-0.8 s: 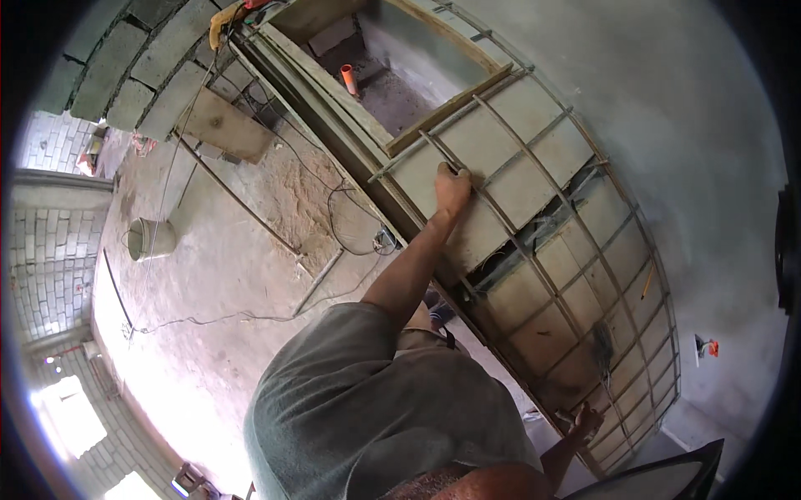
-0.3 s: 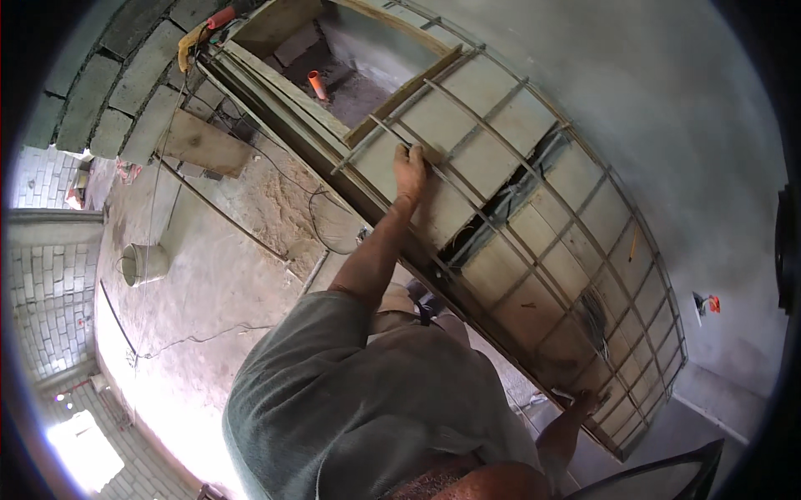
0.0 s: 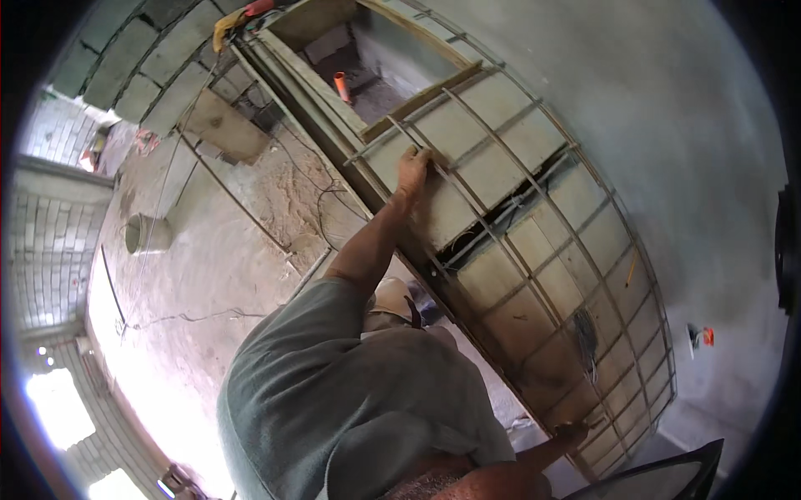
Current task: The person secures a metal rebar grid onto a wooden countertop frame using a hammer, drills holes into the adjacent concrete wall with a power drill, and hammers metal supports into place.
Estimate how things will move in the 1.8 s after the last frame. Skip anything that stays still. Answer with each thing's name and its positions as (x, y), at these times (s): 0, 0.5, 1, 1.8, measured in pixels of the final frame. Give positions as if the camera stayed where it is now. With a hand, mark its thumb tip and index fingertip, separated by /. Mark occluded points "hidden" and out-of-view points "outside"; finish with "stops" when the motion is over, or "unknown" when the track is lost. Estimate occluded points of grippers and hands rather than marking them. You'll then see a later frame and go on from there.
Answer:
claw hammer: (572, 429) (645, 235) (382, 54) (396, 26)
long steel rebar rod: (517, 261) (489, 231) (469, 210) (466, 211)
left hand: (432, 146)/(434, 149) (451, 159)/(452, 168) (451, 143)/(443, 165) (454, 149)/(454, 166)
right hand: (565, 425)/(581, 423) (638, 283)/(645, 279) (425, 63)/(428, 54) (434, 24)/(435, 13)

